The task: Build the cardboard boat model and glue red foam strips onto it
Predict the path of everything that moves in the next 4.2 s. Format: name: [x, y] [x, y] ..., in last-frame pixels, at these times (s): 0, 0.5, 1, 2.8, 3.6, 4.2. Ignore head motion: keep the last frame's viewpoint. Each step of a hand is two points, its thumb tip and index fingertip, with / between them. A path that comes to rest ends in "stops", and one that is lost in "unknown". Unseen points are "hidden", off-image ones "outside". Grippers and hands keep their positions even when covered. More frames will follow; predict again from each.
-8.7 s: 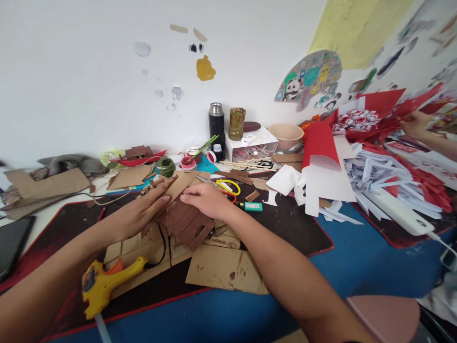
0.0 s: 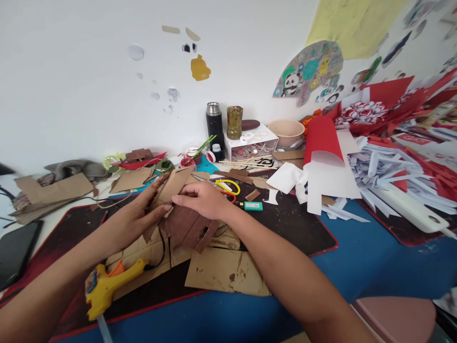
brown and red cardboard boat model: [179, 214] [176, 225] [153, 179] [167, 191] stops
right hand: [162, 200]/[178, 207] [162, 212]/[169, 215] [193, 158]/[182, 176] [171, 188]/[191, 200] [170, 191]/[188, 202] [176, 189]/[199, 197]

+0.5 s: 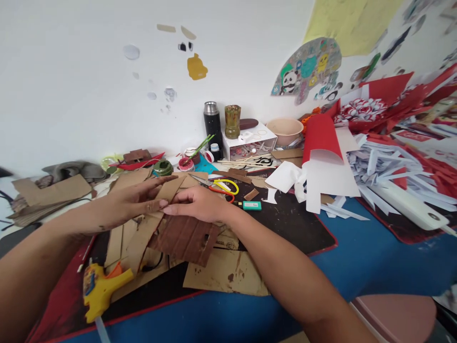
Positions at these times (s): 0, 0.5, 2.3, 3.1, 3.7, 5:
brown and red cardboard boat model: [174, 226] [150, 180] [164, 191] [165, 192] [167, 191] [157, 188]
right hand: [159, 212]/[167, 215] [191, 158]/[180, 176] [168, 188]/[190, 200] [168, 191]/[186, 202] [174, 189]/[197, 197] [174, 197]/[181, 201]

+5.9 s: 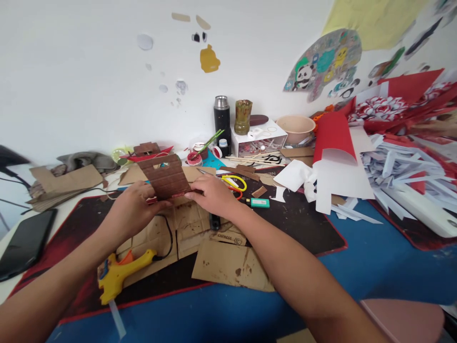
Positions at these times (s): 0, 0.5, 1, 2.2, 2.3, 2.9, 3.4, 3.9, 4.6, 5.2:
brown and red cardboard boat model: [169, 183] [174, 180] [181, 181] [185, 185] [186, 184] [185, 185] [185, 186] [186, 188] [186, 198] [188, 197]
right hand: [184, 195]/[190, 198] [189, 191]/[193, 193] [194, 181]/[193, 183] [194, 173]/[205, 188] [193, 173]/[204, 186] [194, 174]/[194, 163] [194, 174]/[187, 167] [199, 180]/[189, 170] [200, 192]/[195, 192] [201, 191]/[198, 189]

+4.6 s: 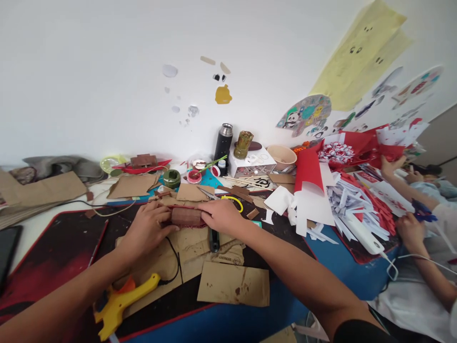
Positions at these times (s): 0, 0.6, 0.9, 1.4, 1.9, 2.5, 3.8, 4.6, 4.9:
brown and red cardboard boat model: [186, 217] [188, 216] [188, 214] [190, 212] [190, 211] [188, 210] [163, 217] [176, 217] [176, 217]
left hand: [176, 223]/[171, 227] [177, 223]/[174, 226] [177, 223]/[174, 224] [178, 223]/[173, 223] [176, 221]/[175, 219] [174, 215]/[174, 217] [158, 207]/[167, 203] [166, 209]/[171, 206] [167, 214]/[175, 207]
right hand: [201, 213]/[195, 211] [203, 211]/[197, 208] [203, 210]/[199, 208] [205, 208]/[199, 204] [205, 208]/[200, 206] [202, 211]/[201, 206] [191, 201]/[192, 201] [187, 204]/[193, 214] [185, 204]/[191, 212]

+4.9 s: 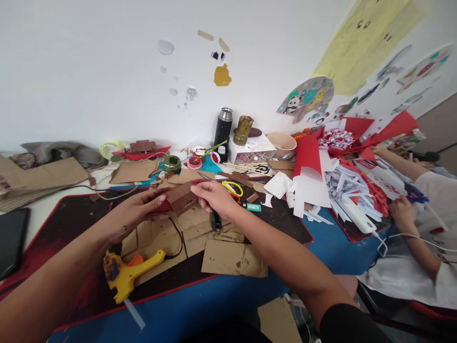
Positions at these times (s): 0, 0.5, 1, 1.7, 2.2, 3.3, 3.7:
left hand: [170, 195]/[177, 191] [176, 215]/[178, 208] [174, 214]/[176, 207] [176, 216]/[178, 203] [174, 218]/[179, 202] [168, 196]/[166, 203] [165, 197]/[162, 204]
right hand: [187, 186]/[192, 195] [185, 185]/[189, 194] [183, 187]/[184, 193] [183, 189]/[184, 194] [182, 188]/[183, 193] [182, 192]/[187, 200] [184, 194]/[188, 201]

